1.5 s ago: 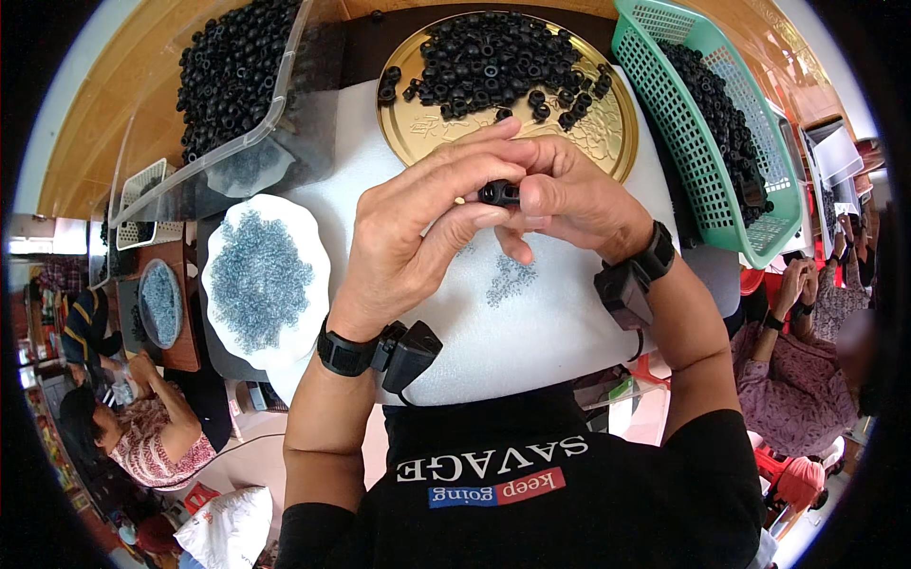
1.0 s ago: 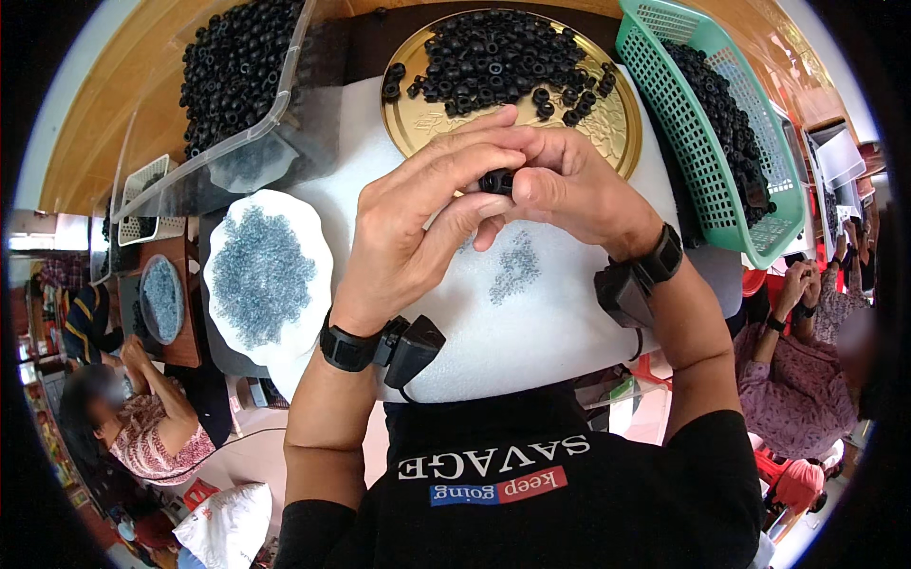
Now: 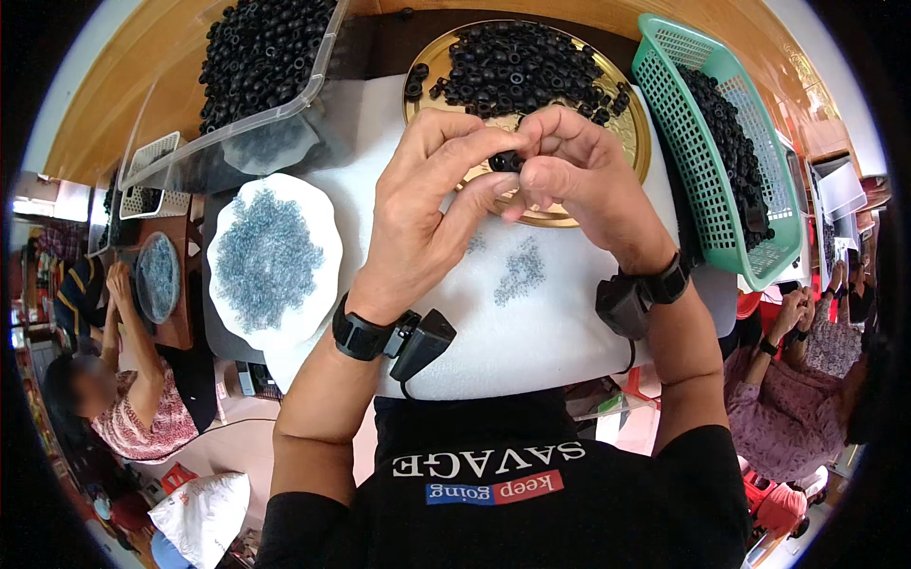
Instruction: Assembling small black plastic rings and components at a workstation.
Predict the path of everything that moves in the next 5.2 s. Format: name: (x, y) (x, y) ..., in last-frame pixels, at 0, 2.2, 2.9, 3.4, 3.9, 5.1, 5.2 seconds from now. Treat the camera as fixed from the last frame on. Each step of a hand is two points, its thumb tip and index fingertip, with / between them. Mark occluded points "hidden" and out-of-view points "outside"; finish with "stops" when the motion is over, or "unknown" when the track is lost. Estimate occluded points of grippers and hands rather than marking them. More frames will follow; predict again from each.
left hand: (506, 182)/(519, 141) (496, 175)/(498, 132) (498, 169)/(500, 136) (501, 176)/(500, 141) (505, 184)/(510, 154) (506, 188)/(508, 161) (509, 190)/(509, 162)
right hand: (529, 163)/(513, 146) (531, 152)/(516, 148) (528, 145)/(520, 133) (525, 161)/(520, 148) (527, 168)/(524, 164) stops

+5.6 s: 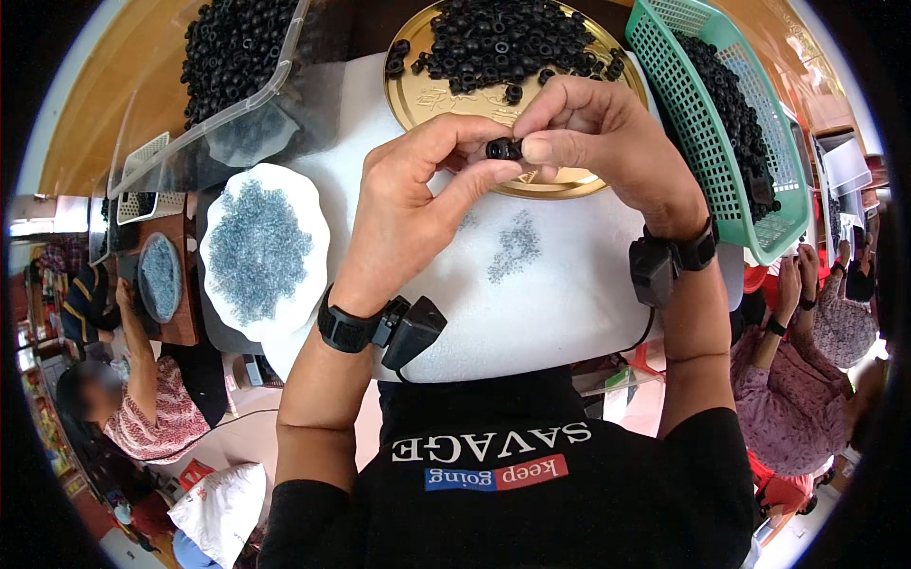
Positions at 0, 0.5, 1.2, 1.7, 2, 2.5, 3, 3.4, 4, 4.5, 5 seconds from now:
black plastic ring assembly: (503, 149) (497, 149) (493, 142) (496, 147) (493, 141) (500, 145) (500, 145) (500, 146) (505, 156) (498, 152) (512, 172)
left hand: (509, 169)/(504, 139) (503, 171)/(499, 139) (501, 164)/(499, 131) (501, 167)/(498, 138) (492, 161)/(493, 129) (501, 167)/(500, 134) (506, 168)/(504, 138) (508, 167)/(506, 136) (510, 181)/(510, 145) (505, 171)/(501, 141) (510, 192)/(508, 156)
right hand: (532, 151)/(523, 138) (524, 147)/(513, 136) (523, 140)/(508, 130) (521, 153)/(517, 140) (530, 146)/(522, 131) (530, 147)/(521, 133) (528, 149)/(524, 133) (525, 150)/(525, 136) (532, 165)/(533, 144) (524, 158)/(526, 145) (532, 168)/(495, 155)

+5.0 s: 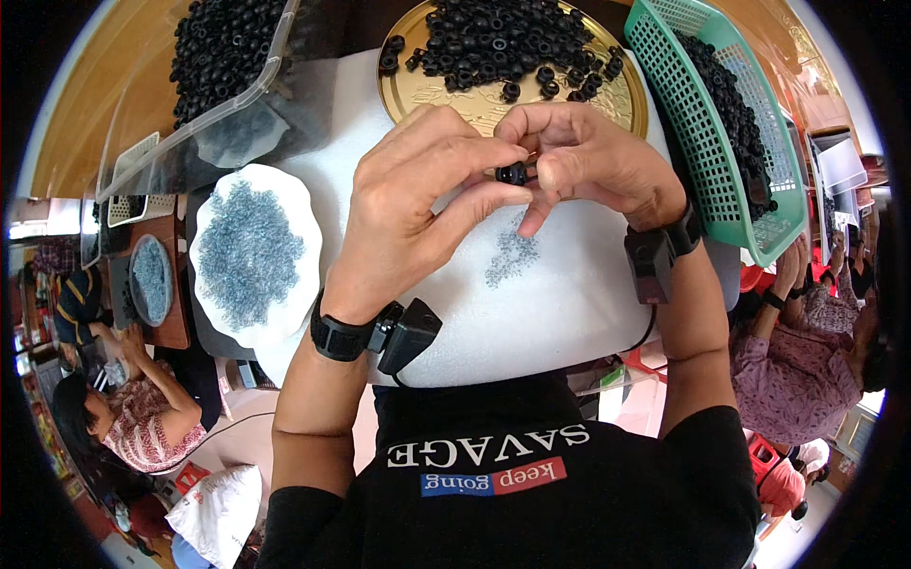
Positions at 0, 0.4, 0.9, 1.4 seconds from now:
left hand: (510, 194)/(509, 157) (524, 212)/(528, 173) (506, 192)/(516, 156) (516, 193)/(525, 137)
right hand: (534, 170)/(494, 155) (547, 196)/(485, 182) (534, 181)/(462, 162) (548, 153)/(464, 147)

